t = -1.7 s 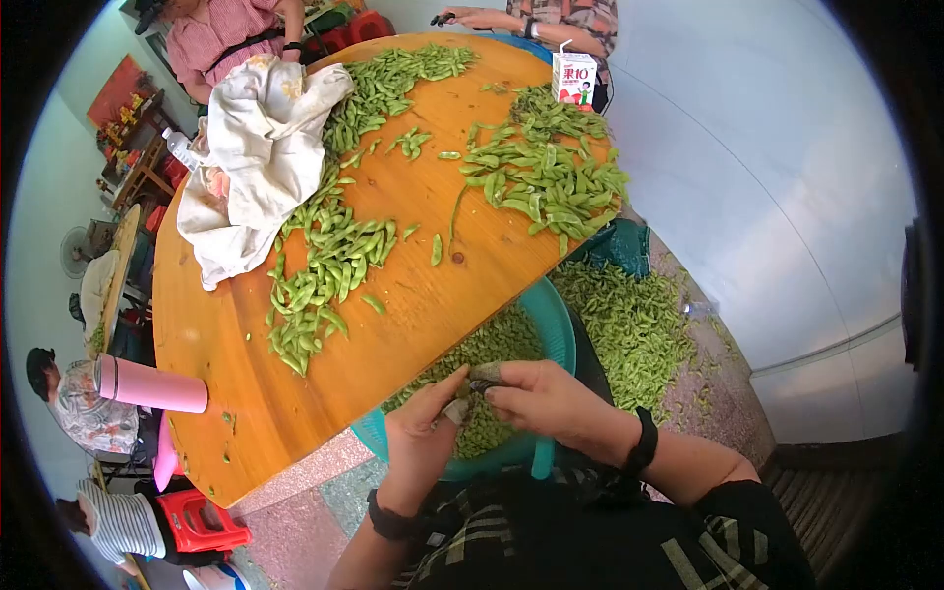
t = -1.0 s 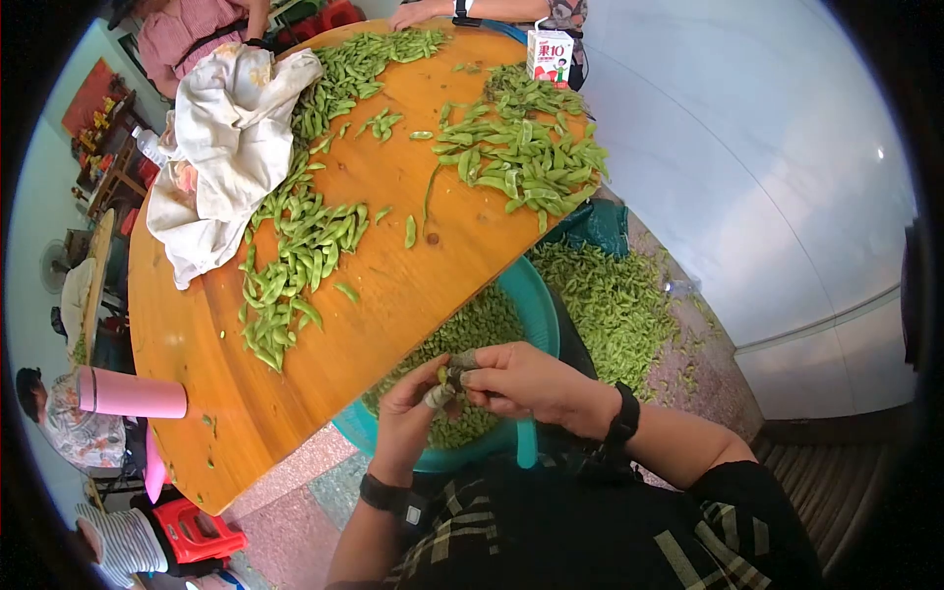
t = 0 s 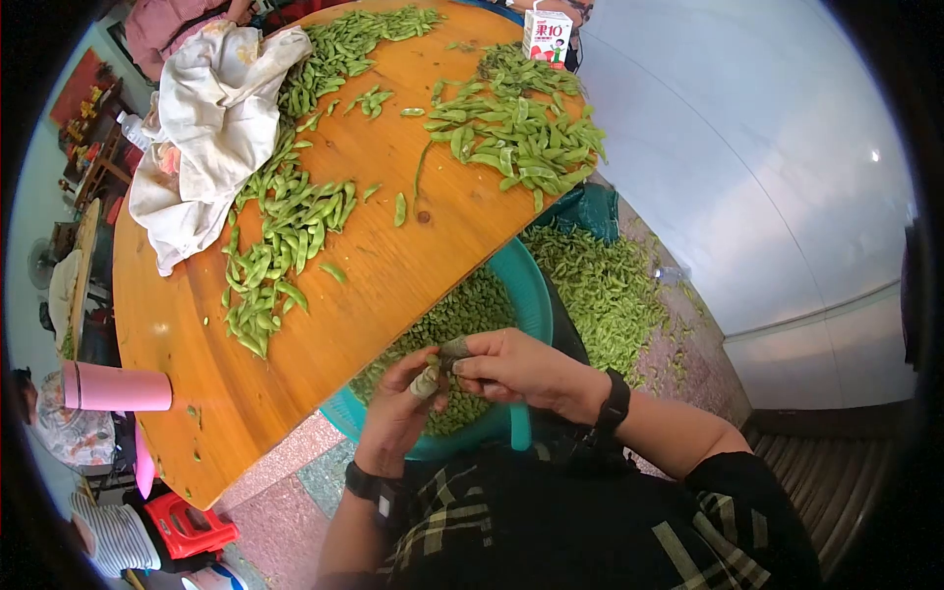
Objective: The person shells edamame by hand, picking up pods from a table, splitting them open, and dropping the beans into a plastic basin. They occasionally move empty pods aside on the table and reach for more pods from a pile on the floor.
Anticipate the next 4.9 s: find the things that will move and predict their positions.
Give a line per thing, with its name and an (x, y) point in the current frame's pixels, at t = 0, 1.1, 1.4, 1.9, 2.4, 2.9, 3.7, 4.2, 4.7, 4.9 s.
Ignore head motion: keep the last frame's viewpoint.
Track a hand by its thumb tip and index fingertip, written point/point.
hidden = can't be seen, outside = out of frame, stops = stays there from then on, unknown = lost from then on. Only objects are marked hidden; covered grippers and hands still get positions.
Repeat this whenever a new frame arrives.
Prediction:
small knife with teal handle: (454, 364) (454, 359) (461, 357) (460, 355) (479, 332) (487, 314) (505, 335) (612, 283) (514, 307) (464, 316)
green edamame pod: (441, 364) (432, 355) (443, 364) (443, 363) (450, 344) (463, 321) (471, 342) hidden hidden hidden
green edamame pod: (333, 273) (333, 273) (333, 273) (333, 273) (333, 273) (333, 273) (333, 273) (333, 273) (393, 288) (434, 317)
left hand: (427, 378)/(435, 351) (433, 369)/(435, 337) (428, 356)/(446, 342) (431, 357)/(442, 342) (429, 358)/(437, 355) (442, 365)/(444, 363) (470, 345)/(478, 344) (418, 398)/(422, 368) (383, 301)/(385, 286) (429, 332)/(431, 300)
right hand: (458, 369)/(456, 381) (455, 365)/(449, 378) (467, 364)/(463, 375) (461, 365)/(456, 374) (474, 338)/(460, 321) (483, 325)/(485, 333) (487, 343)/(495, 340) (608, 285)/(607, 270) (510, 315)/(486, 299) (475, 337)/(450, 329)

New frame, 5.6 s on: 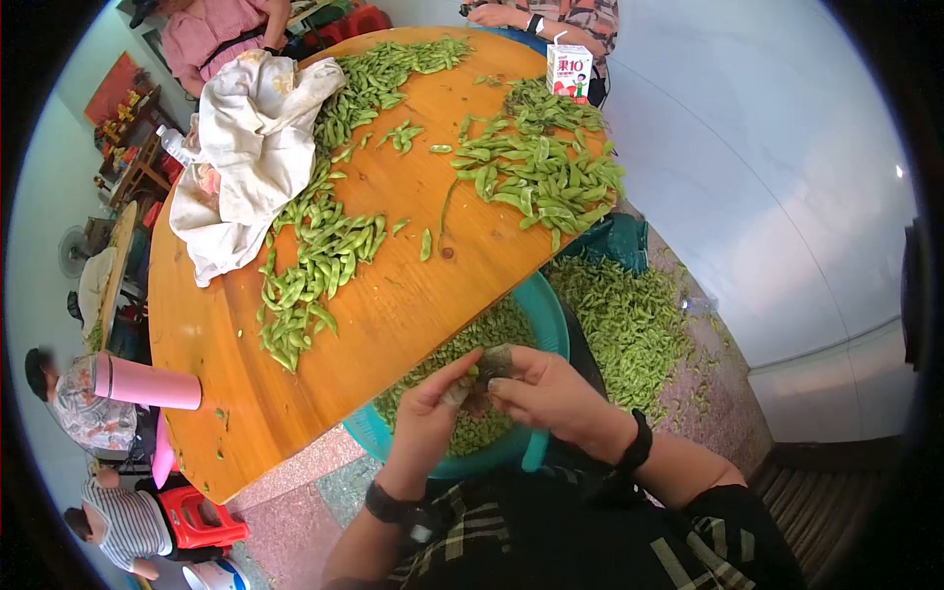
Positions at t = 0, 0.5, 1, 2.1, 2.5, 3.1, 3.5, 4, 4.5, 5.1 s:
small knife with teal handle: (493, 379) (484, 386) (516, 369) (513, 361) (504, 385) (621, 330) (551, 346) (450, 324) (476, 360) (477, 386)
green edamame pod: hidden hidden hidden hidden hidden hidden hidden (397, 314) (452, 357) (458, 381)
left hand: (469, 388)/(474, 355) (465, 387)/(467, 361) (468, 378)/(470, 369) (453, 368)/(464, 365) (477, 391)/(482, 390) (316, 334)/(319, 311) (329, 283)/(323, 277) (392, 327)/(388, 317) (441, 372)/(448, 347) (447, 392)/(455, 371)
right hand: (490, 388)/(477, 379) (486, 399)/(468, 382) (502, 371)/(492, 352) (494, 369)/(498, 366) (488, 395)/(505, 387) (624, 344)/(622, 330) (557, 359)/(550, 344) (460, 338)/(449, 340) (480, 371)/(477, 384) (480, 386)/(468, 387)

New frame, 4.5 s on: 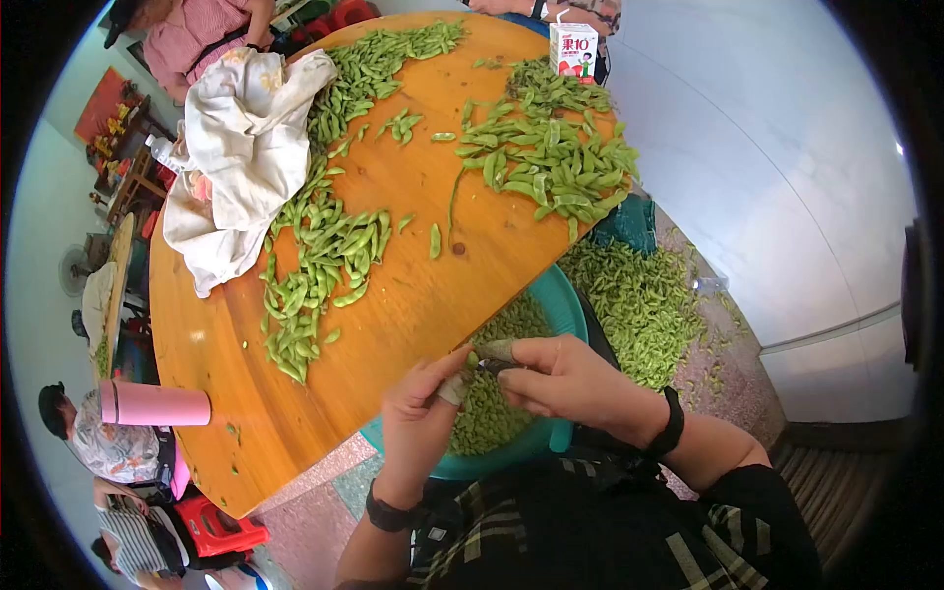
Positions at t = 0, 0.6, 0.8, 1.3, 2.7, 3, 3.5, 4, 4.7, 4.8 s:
small knife with teal handle: (499, 366) (499, 391) (500, 387) (514, 366) (516, 390) (505, 374) (502, 379) (556, 351) (517, 345) (479, 352)
green edamame pod: (472, 363) (478, 385) (477, 384) (477, 376) (484, 376) (488, 385) (485, 387) (530, 368) hidden hidden
green edamame pod: (351, 296) (351, 296) (351, 296) (351, 296) (351, 296) (351, 296) (351, 296) (351, 296) (410, 315) (444, 338)
left hand: (460, 378)/(466, 352) (466, 397)/(474, 374) (480, 394)/(476, 363) (444, 383)/(460, 372) (488, 390)/(486, 391) (483, 389)/(488, 399) (479, 388)/(485, 392) (485, 410)/(490, 398) (406, 342)/(400, 326) (438, 361)/(436, 337)
right hand: (503, 378)/(501, 391) (503, 391)/(490, 392) (491, 393)/(481, 383) (515, 376)/(503, 363) (507, 393)/(516, 383) (502, 392)/(512, 396) (493, 384)/(512, 374) (550, 367)/(556, 359) (521, 362)/(502, 345) (495, 364)/(476, 361)

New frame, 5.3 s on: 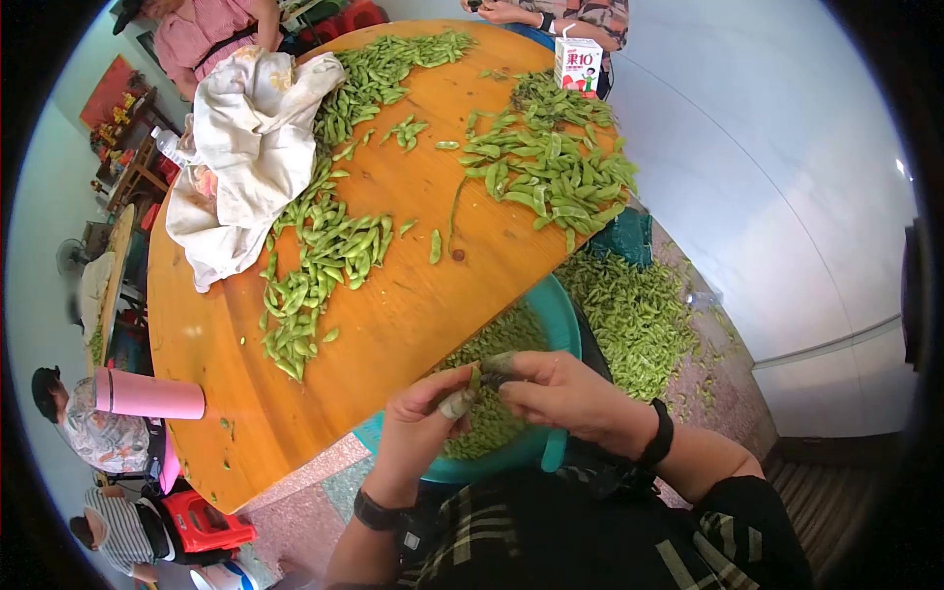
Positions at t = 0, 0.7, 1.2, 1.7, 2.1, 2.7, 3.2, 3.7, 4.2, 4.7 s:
small knife with teal handle: (499, 381) (493, 399) (492, 399) (493, 405) (498, 407) (497, 396) (501, 401) (499, 396) (498, 406) (496, 407)
green edamame pod: (475, 378) (476, 393) (474, 396) (477, 394) (477, 396) (478, 404) (482, 395) (482, 393) (480, 401) (474, 403)
left hand: (466, 400)/(469, 370) (470, 412)/(472, 370) (477, 411)/(476, 375) (476, 419)/(477, 379) (472, 416)/(477, 376) (462, 398)/(481, 378) (476, 401)/(484, 390) (473, 398)/(471, 386) (471, 416)/(473, 396) (466, 411)/(466, 397)
right hand: (502, 390)/(494, 395) (499, 403)/(500, 408) (498, 406)/(505, 422) (497, 417)/(508, 426) (494, 414)/(496, 420) (507, 405)/(486, 400) (503, 411)/(498, 412) (508, 403)/(501, 393) (505, 417)/(496, 410) (503, 420)/(493, 411)

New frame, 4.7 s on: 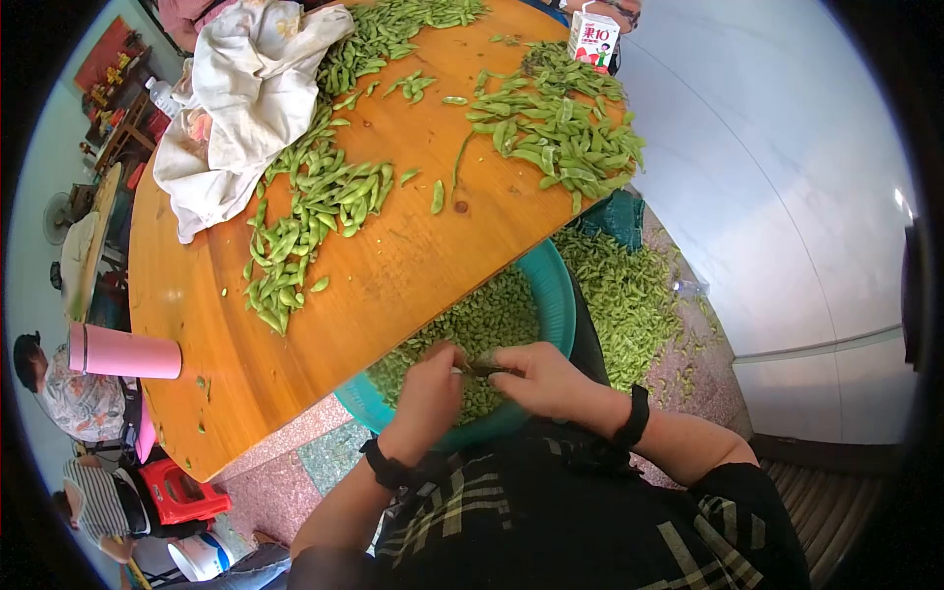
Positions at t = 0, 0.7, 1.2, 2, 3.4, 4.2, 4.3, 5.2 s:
small knife with teal handle: (491, 369) (492, 361) (636, 298) (458, 318) (462, 330) (495, 353) (486, 347) (491, 339)
green edamame pod: hidden hidden hidden (437, 308) (464, 204) stops
green edamame pod: hidden hidden hidden hidden (443, 329) (470, 345) (472, 349) (461, 347)
left hand: (458, 373)/(459, 358) (462, 376)/(474, 367) (321, 300)/(317, 281) (427, 338)/(432, 300) (438, 347)/(440, 304) (466, 348)/(461, 334) (469, 354)/(465, 340) (459, 349)/(467, 329)
right hand: (499, 383)/(488, 374) (493, 373)/(486, 364) (638, 309)/(630, 301) (464, 334)/(440, 326) (460, 344)/(446, 345) (487, 355)/(471, 337) (492, 353)/(477, 349) (475, 348)/(477, 357)

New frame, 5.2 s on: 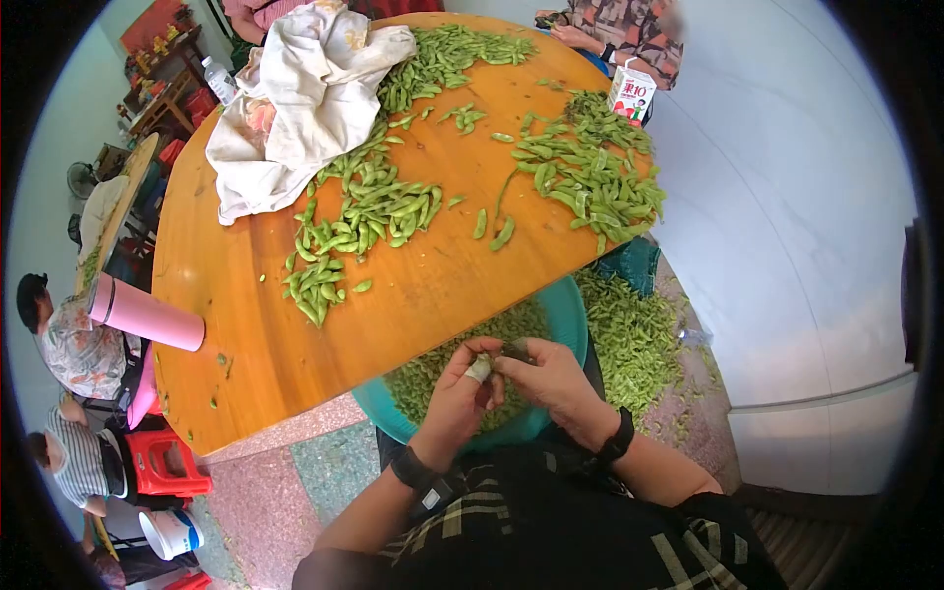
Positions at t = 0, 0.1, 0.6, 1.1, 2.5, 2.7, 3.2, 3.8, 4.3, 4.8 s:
small knife with teal handle: (515, 354) (513, 354) (602, 338) (583, 332) (511, 363) (511, 365) (509, 359) (512, 358) (507, 362) (509, 367)
left hand: (485, 360)/(494, 344) (479, 358)/(486, 341) (459, 384)/(467, 370) (330, 248)/(329, 231) (485, 373)/(488, 349) (486, 371)/(493, 341) (482, 365)/(490, 343) (493, 356)/(498, 340) (477, 364)/(492, 361) (477, 377)/(491, 369)
right hand: (500, 360)/(500, 369) (500, 361)/(502, 368) (594, 340)/(600, 330) (590, 345)/(584, 332) (515, 371)/(512, 371) (512, 374)/(513, 374) (506, 363)/(498, 366) (511, 361)/(503, 362) (509, 369)/(498, 358) (509, 374)/(495, 362)

